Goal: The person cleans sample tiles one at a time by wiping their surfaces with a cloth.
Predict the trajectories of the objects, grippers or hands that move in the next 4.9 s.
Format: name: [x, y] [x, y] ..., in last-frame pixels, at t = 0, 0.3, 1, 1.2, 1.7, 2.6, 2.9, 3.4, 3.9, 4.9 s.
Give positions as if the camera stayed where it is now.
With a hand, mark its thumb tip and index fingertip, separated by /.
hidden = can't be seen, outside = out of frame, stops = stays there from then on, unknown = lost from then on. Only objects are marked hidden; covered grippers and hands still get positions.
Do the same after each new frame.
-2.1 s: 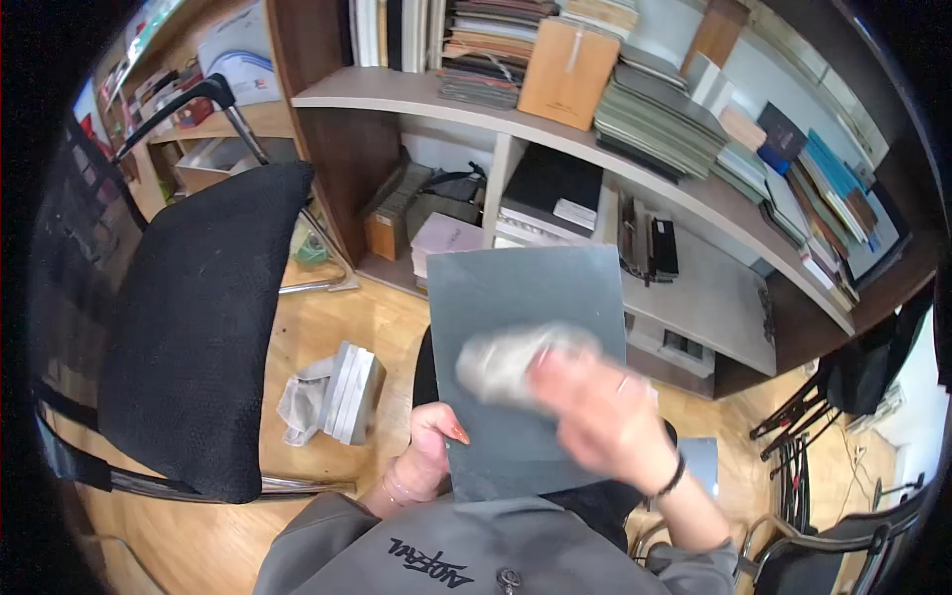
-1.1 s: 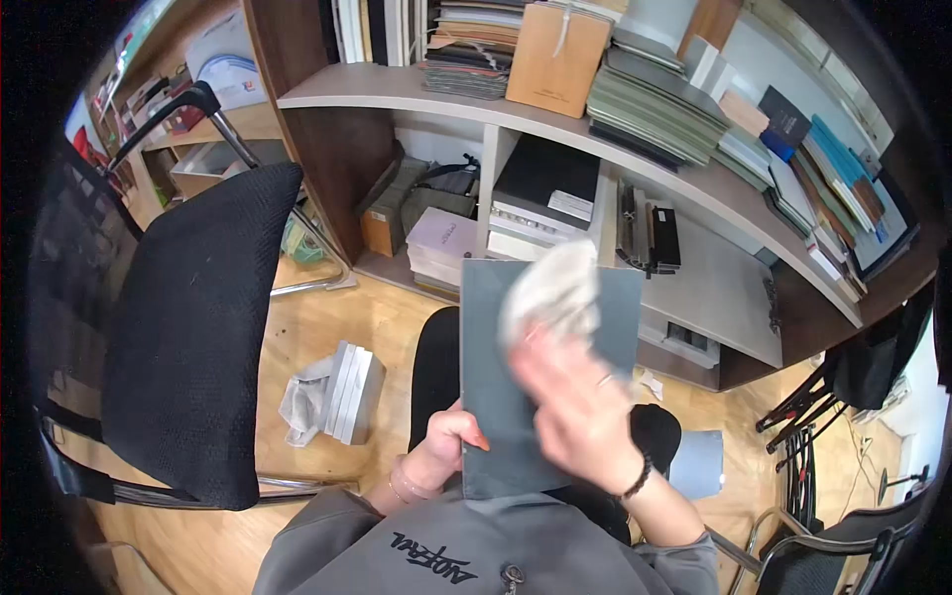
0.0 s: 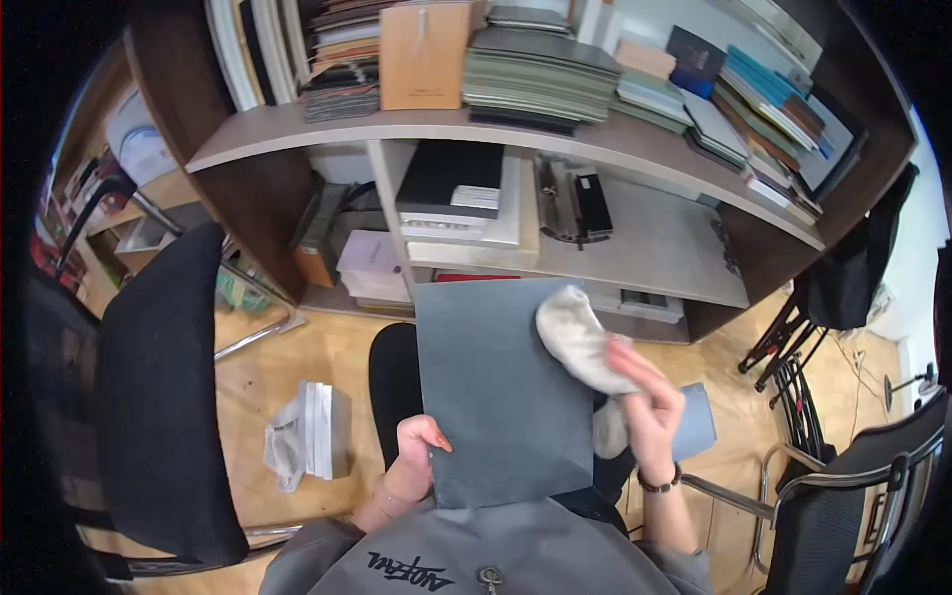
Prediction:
dark gray sample tile with silver textured reverse: [503, 393] [606, 354] [643, 308] [636, 299] [631, 295] [637, 284] [632, 288] [639, 291] [646, 287] [643, 295]
off-white wiping cloth: [583, 350] [656, 441] [676, 383] [667, 375] [685, 304] [611, 286] [652, 311] [689, 332] [630, 302] [629, 282]
left hand: [420, 437]/[449, 417] [553, 359]/[558, 366] [610, 272]/[629, 286] [603, 286]/[621, 300] [604, 334]/[603, 324] [573, 292]/[603, 310] [576, 290]/[610, 310] [588, 295]/[612, 313] [609, 306]/[619, 312] [627, 327]/[657, 311]
right hand: [619, 392]/[609, 354] [677, 405]/[666, 390] [682, 352]/[677, 345] [674, 342]/[670, 336] [670, 322]/[685, 299] [616, 298]/[602, 277] [652, 325]/[649, 299] [708, 334]/[703, 319] [658, 315]/[683, 294] [678, 343]/[660, 341]

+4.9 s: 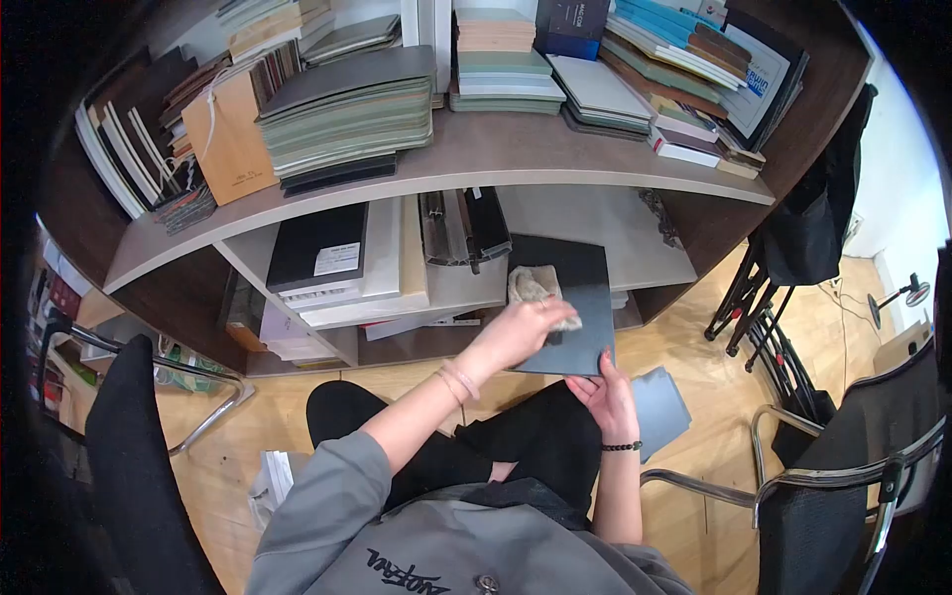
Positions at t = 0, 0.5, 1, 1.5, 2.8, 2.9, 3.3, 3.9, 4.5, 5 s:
dark gray sample tile with silver textured reverse: [559, 305] [558, 302] [557, 305] [559, 310] [322, 427] [318, 427] [332, 432] [342, 436] [352, 441] [369, 441]
off-white wiping cloth: [537, 296] [580, 320] [580, 322] [580, 328] [366, 417] [375, 415] [320, 423] [280, 413] [422, 454] [471, 512]
left hand: [545, 346]/[577, 321] [563, 343]/[547, 296] [524, 312]/[494, 326] [521, 286]/[541, 302] [308, 493]/[313, 432] [303, 492]/[308, 430] [317, 511]/[327, 446] unknown
right hand: [609, 350]/[590, 350] [633, 345]/[594, 342] [608, 347]/[595, 339] [590, 347]/[589, 342] [425, 494]/[379, 478] [443, 463]/[396, 438] [396, 449]/[335, 421] [306, 435]/[250, 415] [494, 472]/[459, 453] [436, 502]/[429, 429]

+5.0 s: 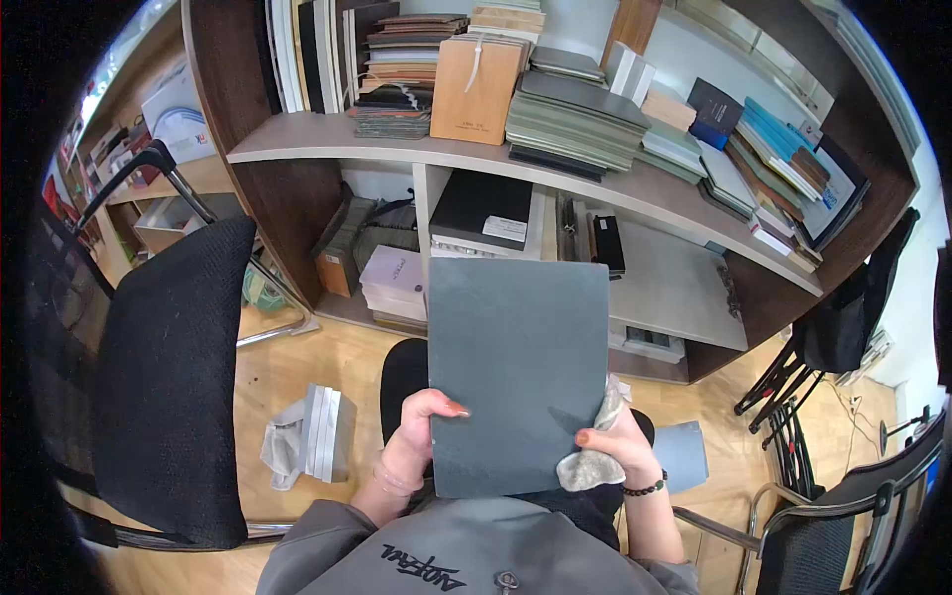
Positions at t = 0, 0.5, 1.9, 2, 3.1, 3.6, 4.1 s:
dark gray sample tile with silver textured reverse: [518, 375] [535, 367] [419, 411] [414, 415] [418, 409] [419, 409] hidden
off-white wiping cloth: [597, 449] [587, 447] [460, 350] [435, 356] [409, 399] [450, 387] [507, 401]
left hand: [436, 403]/[469, 398] [454, 381]/[430, 341] [379, 430]/[396, 419] [378, 430]/[395, 420] [356, 421]/[393, 407] [357, 419]/[389, 406] unknown
right hand: [580, 430]/[573, 377] [566, 409]/[570, 392] [462, 369]/[464, 335] [434, 379]/[432, 347] [440, 440]/[406, 423] [483, 430]/[446, 413] [525, 393]/[519, 371]

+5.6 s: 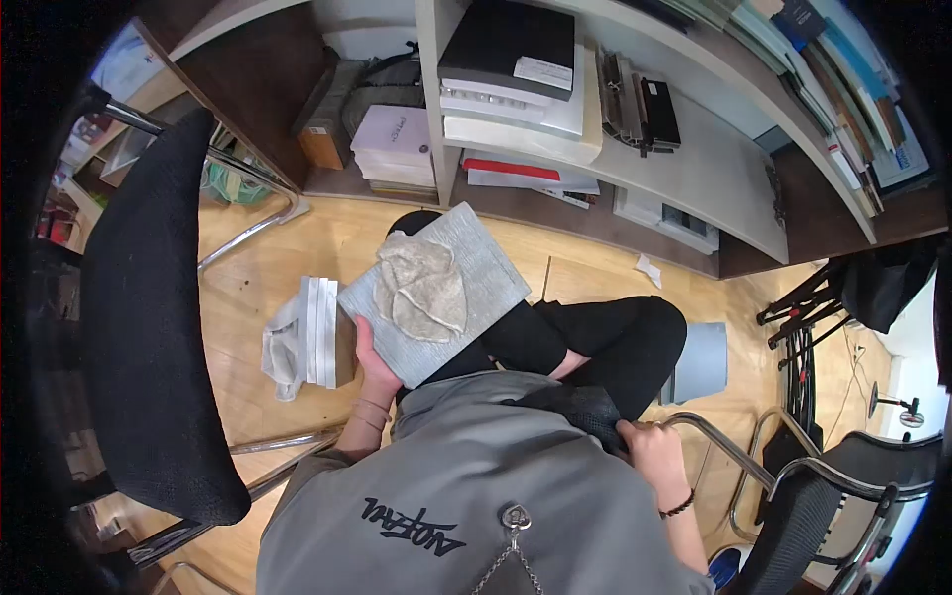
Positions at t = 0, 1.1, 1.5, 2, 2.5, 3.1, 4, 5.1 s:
dark gray sample tile with silver textured reverse: [434, 295] [432, 299] [431, 298] [431, 297] [421, 300] [423, 303] [438, 294] [725, 245]
off-white wiping cloth: [421, 286] [417, 291] [418, 290] [418, 289] [399, 269] [463, 219] [541, 305] [711, 341]
right hand: [616, 448]/[626, 433] [610, 447]/[598, 443] [556, 331]/[574, 342] [538, 333]/[535, 320] [405, 259]/[404, 219] [485, 247]/[474, 216] [546, 318]/[531, 274] [730, 320]/[726, 313]

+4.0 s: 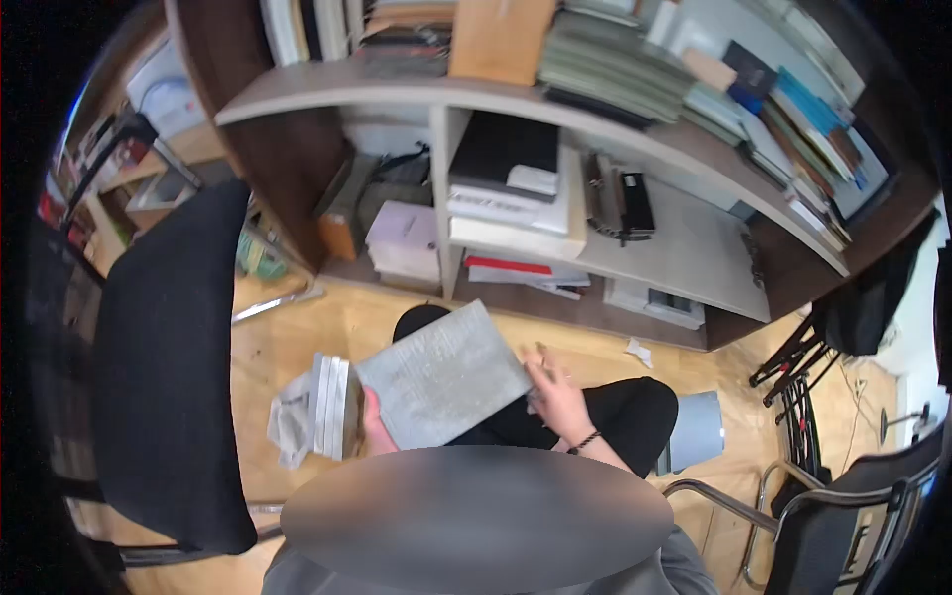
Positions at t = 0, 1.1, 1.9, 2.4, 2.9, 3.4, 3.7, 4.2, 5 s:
dark gray sample tile with silver textured reverse: [443, 376] [707, 315] [684, 280] [688, 255] [696, 254] [687, 252] stops
off-white wiping cloth: [535, 387] [698, 405] [693, 360] [717, 320] [686, 243] [653, 221] [674, 243] [667, 227] [707, 239]
left hand: [367, 388]/[402, 373] [707, 304]/[691, 288] [658, 312]/[655, 322] [667, 285]/[655, 301] [652, 302]/[655, 262] [650, 307]/[651, 266] [661, 300]/[653, 258] [655, 296]/[659, 266] [651, 297]/[658, 266]
right hand: [541, 398]/[526, 358] [714, 383]/[710, 377] [707, 326]/[704, 332] [739, 309]/[731, 303] [663, 260]/[673, 239] [654, 220]/[658, 213] [664, 260]/[666, 241] [672, 211]/[675, 209] [704, 236]/[704, 227]

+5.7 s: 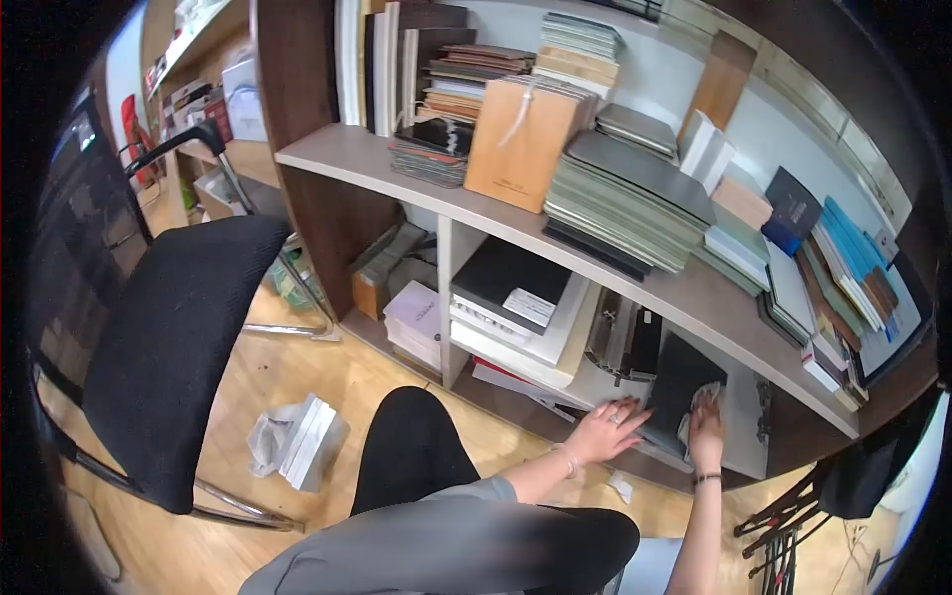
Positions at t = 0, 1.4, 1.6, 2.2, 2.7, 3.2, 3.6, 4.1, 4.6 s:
off-white wiping cloth: [699, 411] [679, 379] [691, 377] [697, 389] [695, 413] [679, 396] [673, 390] [703, 432] [712, 392]
right hand: [694, 413]/[700, 395] [673, 393]/[672, 378] [698, 363]/[698, 359] [692, 395]/[696, 383] [684, 427]/[688, 404] [667, 417]/[671, 399] [647, 415]/[662, 393] [698, 446]/[712, 436] [702, 401]/[713, 388]

